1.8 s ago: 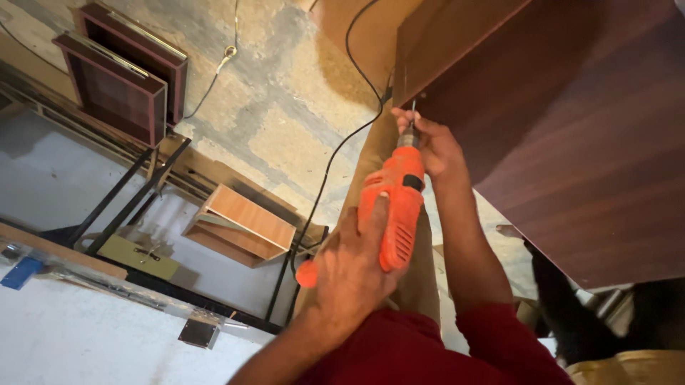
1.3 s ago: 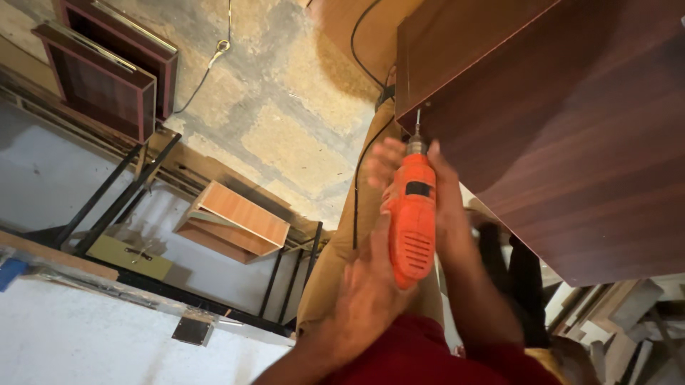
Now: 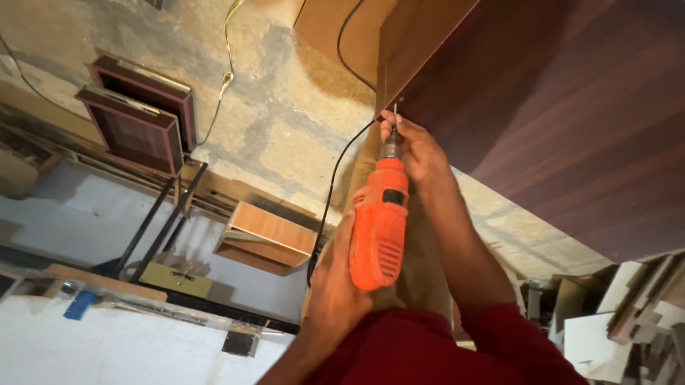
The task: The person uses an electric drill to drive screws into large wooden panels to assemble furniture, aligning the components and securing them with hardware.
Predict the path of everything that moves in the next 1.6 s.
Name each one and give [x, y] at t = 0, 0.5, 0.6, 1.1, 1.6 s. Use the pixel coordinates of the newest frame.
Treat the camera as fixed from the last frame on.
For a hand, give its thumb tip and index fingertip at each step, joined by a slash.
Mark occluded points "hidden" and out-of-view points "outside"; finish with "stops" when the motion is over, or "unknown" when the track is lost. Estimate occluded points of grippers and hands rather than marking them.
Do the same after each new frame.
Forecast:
orange electric drill: [380, 221] [381, 215] [381, 214] [400, 204] [400, 198]
metal screw: [395, 110] [403, 101] [402, 101] [418, 96] [421, 94]
left hand: [373, 273]/[348, 211] [373, 259]/[357, 199] [369, 264]/[358, 199] [388, 265]/[368, 185] [379, 246]/[367, 176]
right hand: [399, 117]/[386, 113] [405, 110]/[393, 111] [407, 109]/[397, 110] [450, 203]/[394, 184] [434, 175]/[395, 172]

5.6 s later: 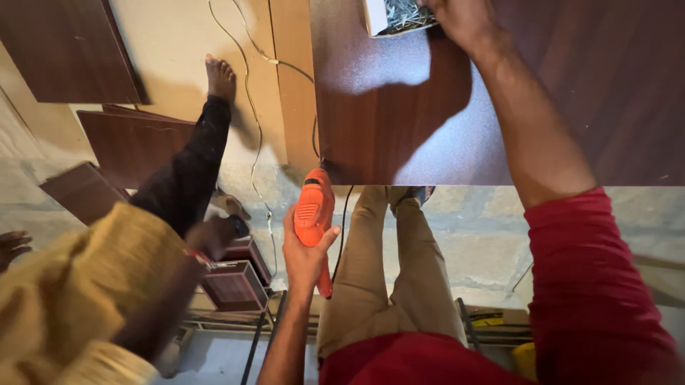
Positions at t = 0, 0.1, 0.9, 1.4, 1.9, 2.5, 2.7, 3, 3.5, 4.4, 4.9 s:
orange electric drill: [314, 212] [312, 210] [477, 253] [624, 268] outside outside outside outside outside outside outside
metal screw: hidden hidden [531, 204] [591, 219] [614, 175] [607, 166] outside hidden hidden hidden hidden
metal screw: hidden hidden [540, 218] [602, 229] [606, 188] [597, 180] [588, 177] [575, 174] [570, 174] [565, 175] [557, 170]
left hand: [335, 228]/[297, 204] [334, 227]/[301, 202] [462, 300]/[459, 249] [614, 309]/[625, 263] outside outside outside outside outside outside outside

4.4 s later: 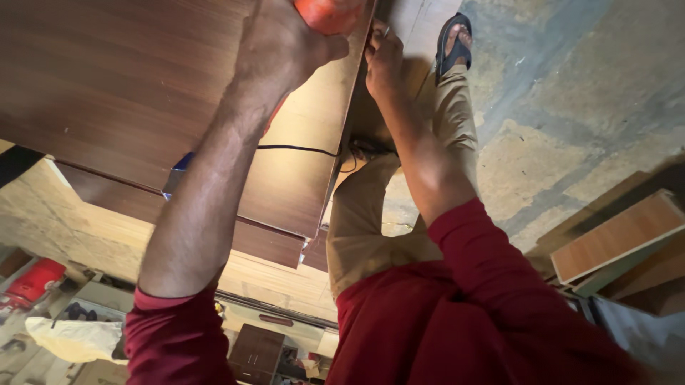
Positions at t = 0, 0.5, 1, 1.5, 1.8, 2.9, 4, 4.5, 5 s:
orange electric drill: [326, 13] [329, 17] [329, 19] [337, 23] [319, 40] [275, 323] [282, 285] stops
metal screw: [386, 31] [384, 34] hidden hidden hidden [302, 262] [295, 257] [316, 204] [319, 208]
left hand: [342, 52]/[316, 17] [341, 44]/[318, 19] [349, 24]/[323, 10] [351, 32]/[327, 8] [333, 71]/[312, 32] [279, 347]/[273, 326] [289, 301]/[272, 281] stops
right hand: [373, 36]/[367, 22] [373, 37]/[366, 24] outside [384, 7]/outside [424, 61]/[416, 57] [305, 260]/[302, 254] [330, 207]/[327, 208] [321, 206]/[316, 203] [323, 212]/[321, 209]

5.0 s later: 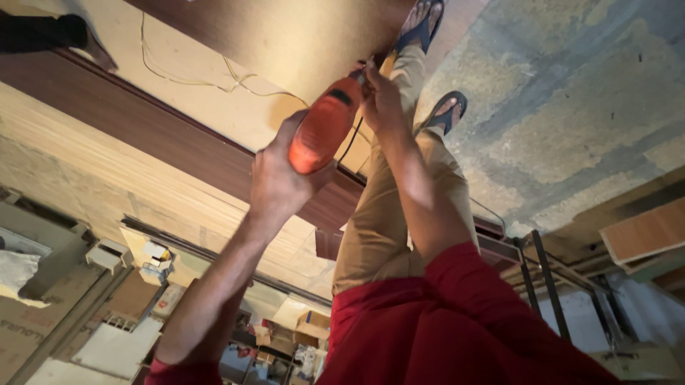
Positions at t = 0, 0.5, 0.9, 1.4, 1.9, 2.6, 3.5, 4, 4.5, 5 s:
orange electric drill: [325, 124] [340, 117] [345, 112] [345, 106] [347, 104] [348, 100] [340, 104] [338, 97] [340, 91] [347, 104]
left hand: [334, 163]/[308, 107] [341, 160]/[325, 95] [344, 153]/[328, 93] [350, 143]/[332, 88] [351, 141]/[331, 86] [360, 133]/[338, 86] [359, 125]/[331, 94] [363, 127]/[324, 88] [361, 119]/[330, 84] [358, 118]/[339, 97]
right hand: [375, 71]/[372, 65] [370, 68]/[372, 59] [369, 65]/[377, 52] [367, 64]/[374, 53] [369, 66]/[377, 47] [371, 68]/[379, 46] [385, 54]/[382, 50] outside [368, 77]/[379, 50] [365, 90]/[377, 53]

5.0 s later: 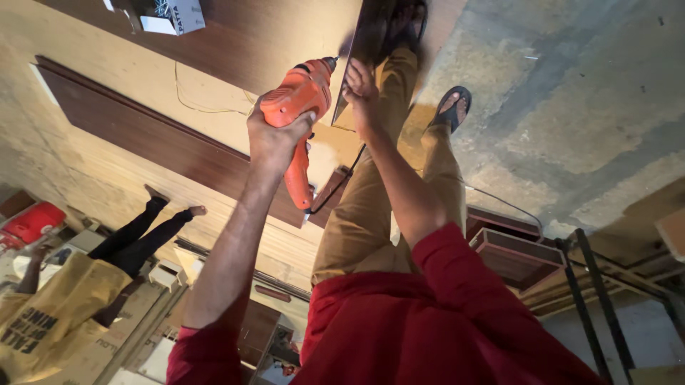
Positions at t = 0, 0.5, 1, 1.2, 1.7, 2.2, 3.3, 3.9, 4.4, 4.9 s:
orange electric drill: [296, 98] [291, 102] [291, 97] [289, 97] [277, 105] [278, 95] outside outside outside outside
left hand: [307, 109]/[292, 94] [302, 116]/[289, 100] [308, 112]/[284, 83] [307, 117]/[285, 93] [302, 132]/[257, 84] [296, 121]/[259, 84] outside outside outside outside
right hand: [345, 93]/[353, 58] [345, 88]/[355, 56] [347, 86]/[359, 48] [348, 87]/[358, 54] [197, 2]/[183, 2] [167, 1]/[162, 2] outside outside outside outside

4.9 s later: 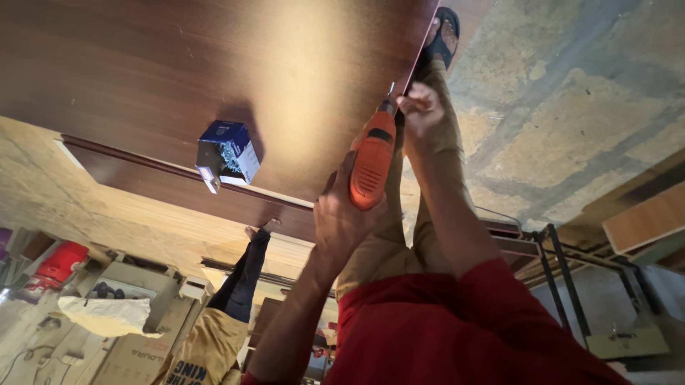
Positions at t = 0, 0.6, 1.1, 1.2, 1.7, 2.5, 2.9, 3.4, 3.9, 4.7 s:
orange electric drill: [371, 160] [373, 147] [375, 145] [375, 144] [378, 141] [370, 142] [343, 189] [355, 319] outside [152, 324]
left hand: [383, 194]/[352, 147] [386, 182]/[355, 138] [390, 177]/[356, 135] [390, 177]/[356, 134] [395, 170]/[359, 131] [394, 164]/[355, 141] [363, 218]/[331, 183] [365, 326]/[352, 315] outside [152, 335]/[147, 315]
right hand: [397, 99]/[403, 88] [391, 91]/[396, 76] [393, 91]/[397, 74] [393, 89]/[397, 75] [397, 89]/[398, 73] [397, 91]/[392, 81] [397, 85]/[404, 86] [442, 175]/[444, 176] [371, 296]/[342, 288] [226, 266]/[228, 261]

